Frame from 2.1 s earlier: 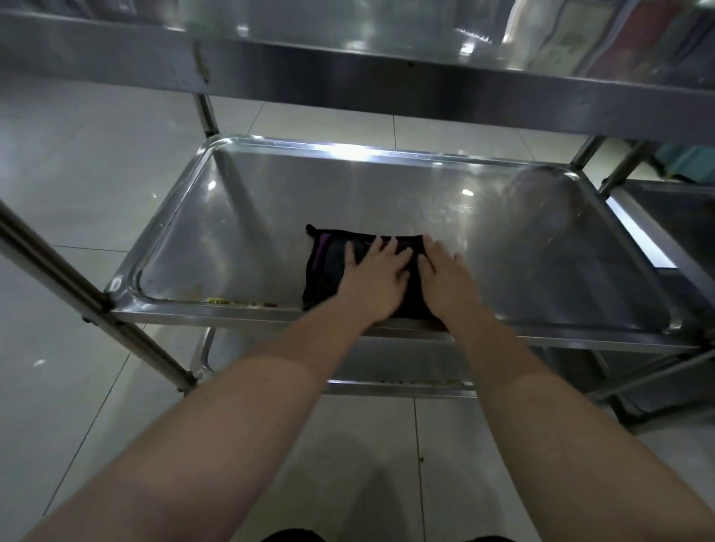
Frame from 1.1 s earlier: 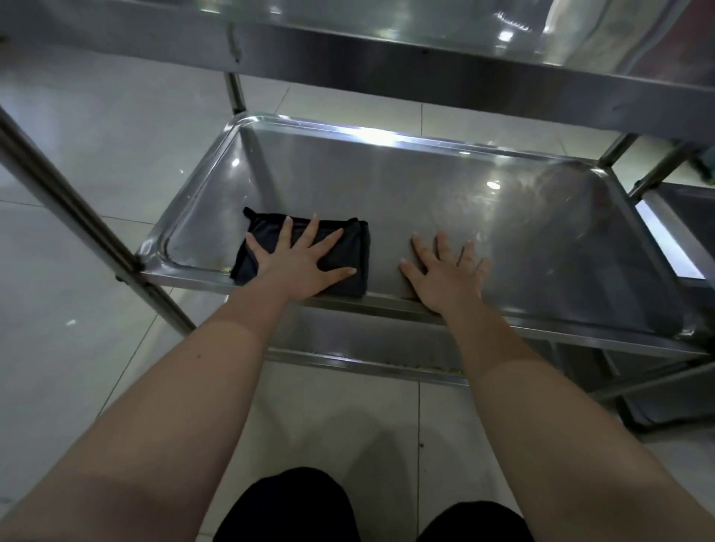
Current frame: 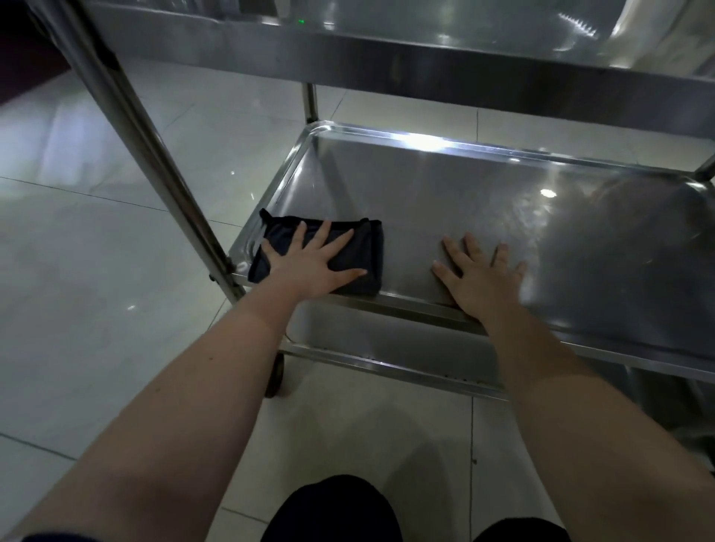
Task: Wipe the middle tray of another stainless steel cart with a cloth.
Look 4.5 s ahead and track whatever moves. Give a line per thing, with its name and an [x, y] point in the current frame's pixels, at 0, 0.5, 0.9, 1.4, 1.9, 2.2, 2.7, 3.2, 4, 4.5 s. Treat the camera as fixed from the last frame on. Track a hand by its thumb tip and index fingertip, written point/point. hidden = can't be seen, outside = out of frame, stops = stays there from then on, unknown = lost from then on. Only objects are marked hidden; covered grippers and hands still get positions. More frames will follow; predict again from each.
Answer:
folded black cloth: [320, 255] [330, 202] [307, 251] [348, 261] [433, 277] [414, 276] [305, 263] [324, 236] [378, 271] [609, 354]
left hand: [365, 271]/[351, 231] [373, 212]/[356, 181] [346, 264]/[338, 220] [387, 276]/[374, 233] [493, 300]/[471, 252] [468, 295]/[447, 247] [344, 278]/[330, 232] [371, 250]/[355, 208] [365, 279]/[366, 245] [555, 314]/[547, 298]
right hand: [435, 264]/[446, 237] [432, 266]/[443, 236] [435, 272]/[445, 244] [473, 282]/[478, 255] [519, 294]/[530, 267] [484, 264]/[492, 234] [420, 273]/[426, 242] [421, 273]/[428, 243] [430, 239]/[429, 238] outside/[701, 312]

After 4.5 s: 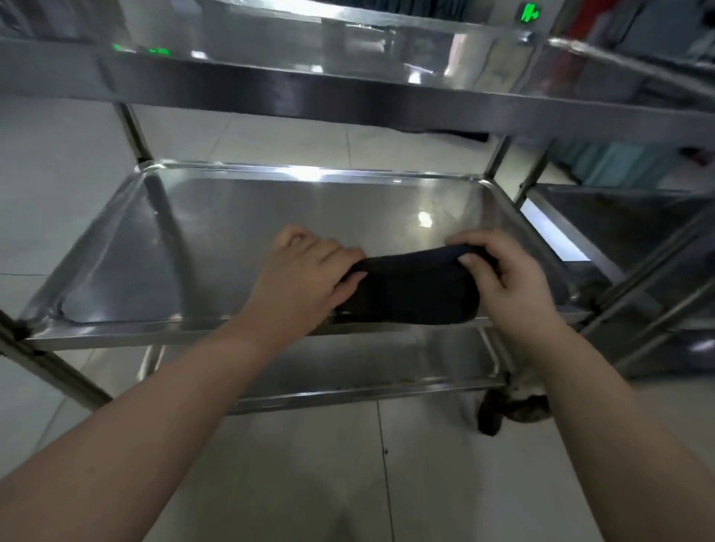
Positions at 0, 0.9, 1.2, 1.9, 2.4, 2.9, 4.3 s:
folded black cloth: [404, 288] [433, 360] [434, 318] [444, 353] [408, 359] [402, 356] [457, 341]
left hand: [358, 265]/[355, 255] [413, 335]/[411, 329] [413, 322]/[411, 313] [361, 341]/[356, 320] [352, 336]/[354, 318] stops
right hand: [464, 255]/[449, 240] [461, 345]/[460, 338] [458, 321]/[453, 314] [417, 351]/[424, 326] [382, 360]/[391, 333] [369, 354]/[378, 329] [431, 340]/[437, 319]

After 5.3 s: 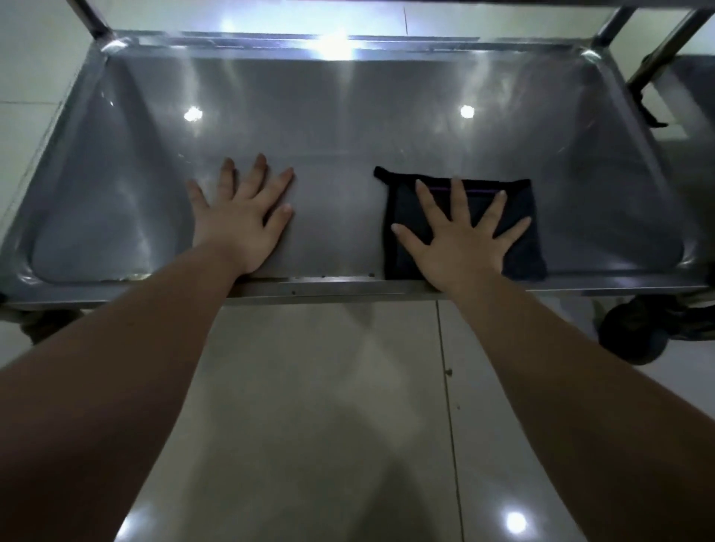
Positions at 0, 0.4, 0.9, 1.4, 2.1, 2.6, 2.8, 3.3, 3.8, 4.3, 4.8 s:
folded black cloth: [463, 229] [482, 227] [377, 231] [373, 231] [315, 207] [265, 200] [235, 231] [137, 233] [203, 232] [215, 236] [101, 244]
left hand: [287, 203]/[287, 167] [284, 201]/[285, 166] [282, 203]/[284, 166] [281, 199]/[277, 151] [377, 214]/[353, 165] [324, 212]/[305, 163] [294, 247]/[277, 192] [198, 243]/[176, 189] [259, 248]/[242, 191] [277, 252]/[257, 196] [164, 254]/[147, 199]
right hand: [395, 221]/[426, 176] [425, 222]/[449, 182] [323, 232]/[343, 185] [312, 226]/[341, 180] [382, 228]/[392, 190] [363, 236]/[382, 192] [362, 240]/[381, 197] [292, 223]/[311, 186] [293, 225]/[311, 186] [297, 228]/[313, 188] [273, 216]/[282, 177]

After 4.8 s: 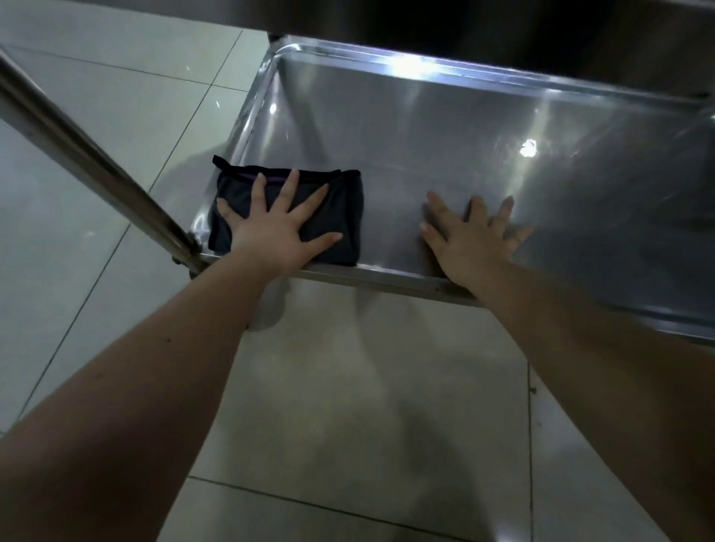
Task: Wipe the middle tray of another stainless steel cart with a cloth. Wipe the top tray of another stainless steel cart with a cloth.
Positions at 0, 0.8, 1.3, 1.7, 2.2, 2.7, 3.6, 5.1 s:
folded black cloth: [288, 216] [304, 158] [300, 164] [272, 218] [277, 211] [460, 234] [600, 285] hidden
left hand: [339, 233]/[324, 185] [350, 176]/[337, 135] [349, 178]/[333, 136] [314, 238]/[308, 192] [322, 231]/[310, 181] [518, 250]/[501, 208] [538, 267]/[531, 254] unknown
right hand: [423, 218]/[434, 186] [381, 211]/[395, 179] [381, 214]/[395, 181] [379, 210]/[395, 178] [516, 249]/[523, 219] [537, 241]/[539, 213] [662, 287]/[651, 272] unknown

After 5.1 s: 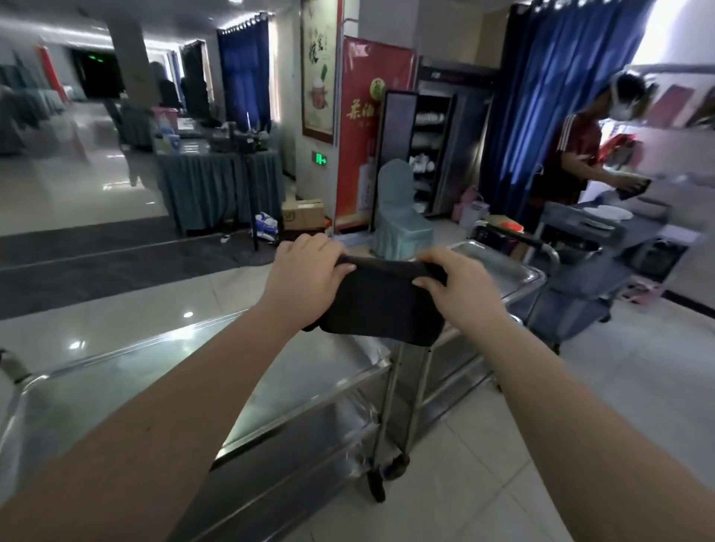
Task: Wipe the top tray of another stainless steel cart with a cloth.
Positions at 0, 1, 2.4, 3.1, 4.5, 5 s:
folded black cloth: [380, 300] [502, 296] [438, 301] [439, 317] [372, 274] [393, 289]
left hand: [351, 256]/[344, 252] [485, 278]/[472, 279] [449, 313]/[440, 309] [447, 304]/[427, 301] [384, 264]/[369, 261] [407, 283]/[389, 278]
right hand: [416, 280]/[415, 265] [522, 283]/[519, 280] [466, 306]/[459, 303] [435, 293]/[424, 288] [418, 287]/[411, 280] [418, 284]/[410, 276]

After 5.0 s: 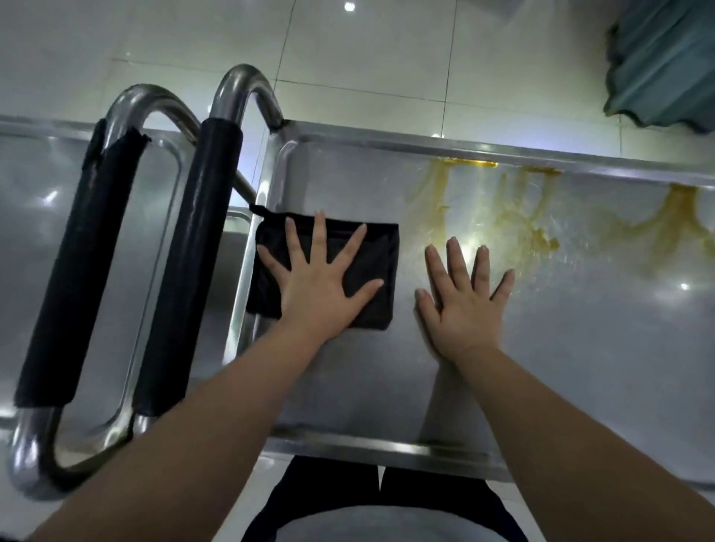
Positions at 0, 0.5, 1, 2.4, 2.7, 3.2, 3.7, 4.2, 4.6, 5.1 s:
folded black cloth: [324, 270] [313, 379] [312, 367] [408, 182] [405, 209] [401, 294] [441, 176] [439, 270] [446, 167] [438, 168]
left hand: [379, 278]/[358, 226] [370, 381]/[345, 325] [369, 372]/[344, 315] [469, 186]/[440, 135] [463, 221]/[437, 169] [457, 308]/[431, 254] [503, 185]/[473, 134] [496, 290]/[472, 236] [513, 170]/[477, 124] [496, 176]/[468, 130]
right hand: [424, 287]/[438, 247] [427, 285]/[435, 244] [492, 270]/[496, 233] [493, 265]/[497, 231] [490, 265]/[496, 228] [541, 257]/[542, 223] [534, 253]/[539, 220] stops

